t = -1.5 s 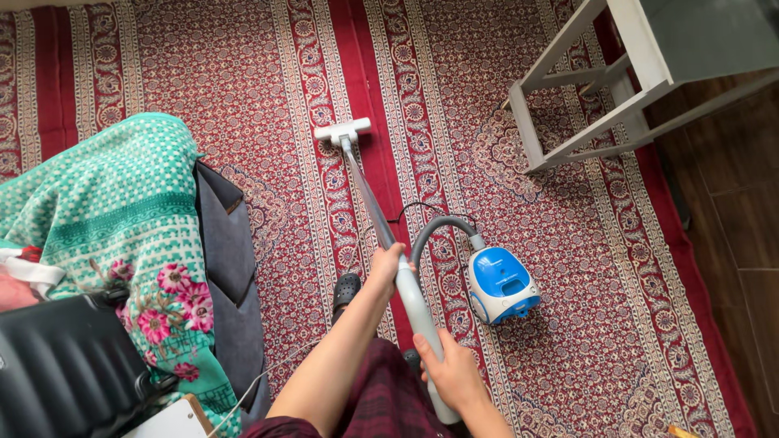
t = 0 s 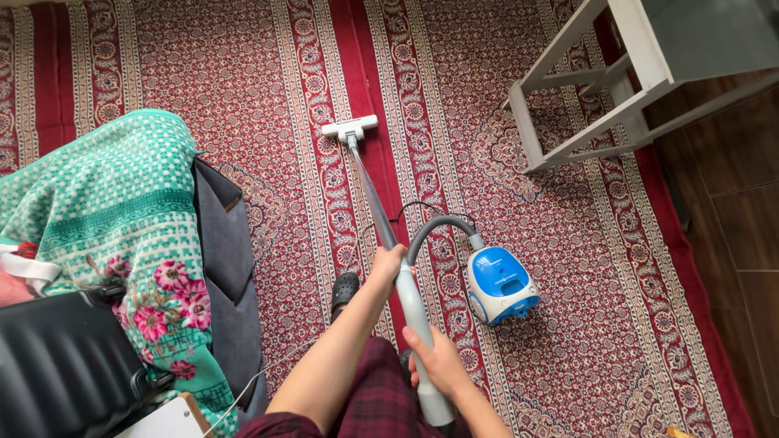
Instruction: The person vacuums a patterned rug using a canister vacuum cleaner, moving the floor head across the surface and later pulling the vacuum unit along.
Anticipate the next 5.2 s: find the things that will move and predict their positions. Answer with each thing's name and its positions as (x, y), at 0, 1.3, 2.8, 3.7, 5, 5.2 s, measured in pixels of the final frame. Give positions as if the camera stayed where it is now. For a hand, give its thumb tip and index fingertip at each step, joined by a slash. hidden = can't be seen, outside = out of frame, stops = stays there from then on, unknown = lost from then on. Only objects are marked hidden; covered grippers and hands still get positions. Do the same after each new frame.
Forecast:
vacuum wand with grey handle and white floor head: (389, 241) (381, 211) (383, 205) (395, 247) (367, 222) (371, 226)
left hand: (403, 249)/(401, 254) (397, 226)/(370, 222) (397, 212)/(390, 214) (410, 254)/(404, 256) (382, 235)/(376, 234) (386, 238)/(380, 237)
right hand: (407, 330)/(409, 341) (403, 278)/(385, 299) (392, 273)/(392, 289) (415, 342)/(415, 354) (385, 348)/(387, 351) (387, 352)/(388, 353)

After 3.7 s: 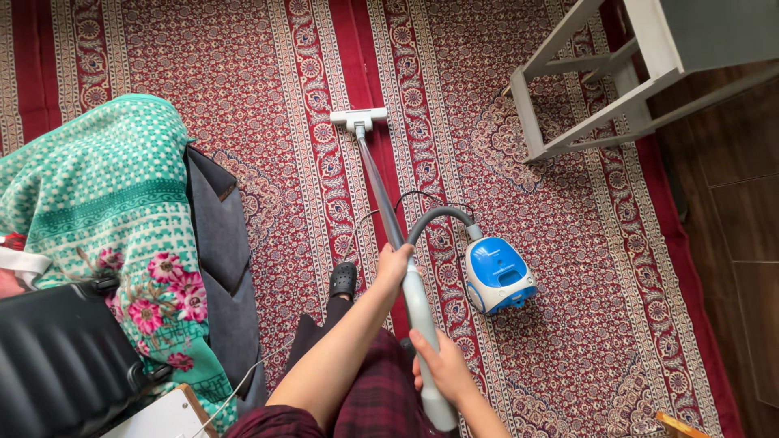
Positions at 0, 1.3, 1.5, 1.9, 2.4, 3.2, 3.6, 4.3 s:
vacuum wand with grey handle and white floor head: (396, 238) (369, 213) (372, 217) (400, 234) (384, 248) (346, 180) (375, 209) (428, 291)
left hand: (411, 246)/(404, 247) (384, 226)/(377, 226) (387, 230)/(381, 229) (418, 244)/(408, 244) (400, 254)/(391, 256) (354, 176)/(356, 185) (389, 212)/(384, 212) (452, 298)/(436, 287)
right hand: (415, 333)/(415, 346) (385, 340)/(388, 342) (388, 344)/(388, 345) (415, 366)/(421, 360) (414, 365)/(415, 350) (344, 252)/(352, 256) (387, 296)/(395, 296) (460, 413)/(460, 396)

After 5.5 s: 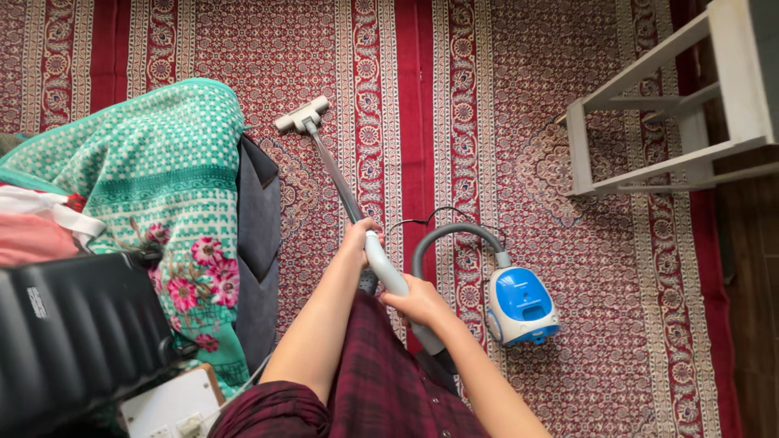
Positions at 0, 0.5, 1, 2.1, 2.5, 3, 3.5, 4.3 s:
vacuum wand with grey handle and white floor head: (357, 219) (437, 275) (522, 331) (345, 271) (379, 306) (429, 381) (407, 337) (443, 366)
left hand: (377, 225)/(368, 222) (454, 267)/(451, 267) (546, 327)/(526, 319) (359, 269)/(359, 271) (392, 290)/(396, 295) (437, 353)/(438, 354) (404, 321)/(412, 321) (447, 346)/(443, 351)
right hand: (385, 299)/(390, 293) (478, 371)/(482, 362) outside (364, 355)/(382, 352) (413, 402)/(431, 399) outside (443, 437)/(445, 437) outside

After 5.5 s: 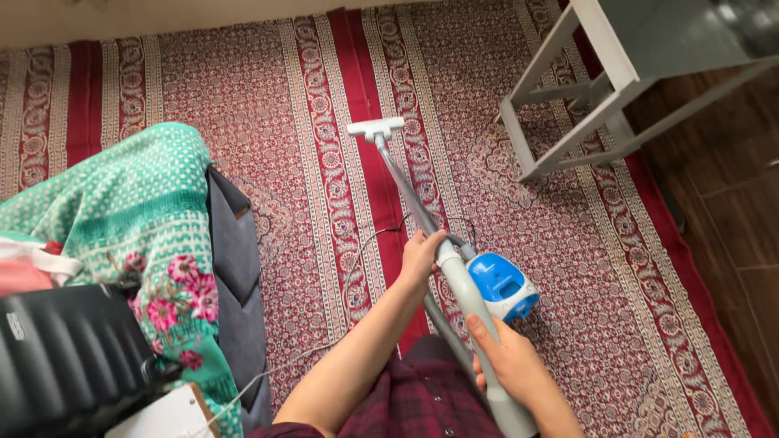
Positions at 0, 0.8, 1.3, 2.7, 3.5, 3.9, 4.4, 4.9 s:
vacuum wand with grey handle and white floor head: (436, 234) (439, 102) (432, 49) outside (395, 5) outside outside (392, 47)
blue and white vacuum canister: (502, 287) (511, 238) (518, 206) hidden hidden hidden hidden (467, 106)
left hand: (442, 231)/(439, 239) (451, 118)/(454, 125) (446, 71)/(446, 78) (415, 3)/(415, 9) (409, 35)/(409, 39) (409, 7)/(409, 13) (402, 22)/(402, 28) (410, 79)/(406, 81)
right hand: (471, 318)/(467, 329) (469, 117)/(466, 142) (455, 53)/(454, 82) outside outside/(401, 24) outside outside/(394, 8) (393, 83)/(404, 89)

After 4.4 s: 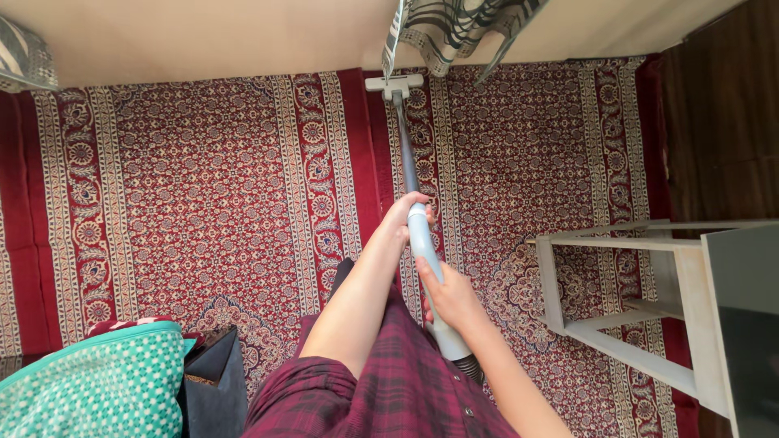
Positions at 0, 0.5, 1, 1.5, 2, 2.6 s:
vacuum wand with grey handle and white floor head: (414, 195) (407, 225) (409, 229) (460, 269) (473, 294) (458, 249)
left hand: (425, 197)/(424, 201) (424, 257)/(419, 255) (425, 262)/(422, 261) (476, 269)/(471, 269) (489, 296)/(486, 297) (468, 259)/(466, 259)
right hand: (418, 260)/(422, 284) (405, 335)/(418, 333) (413, 342)/(427, 336) (481, 385)/(487, 377) (493, 409)/(496, 408) (461, 339)/(466, 342)

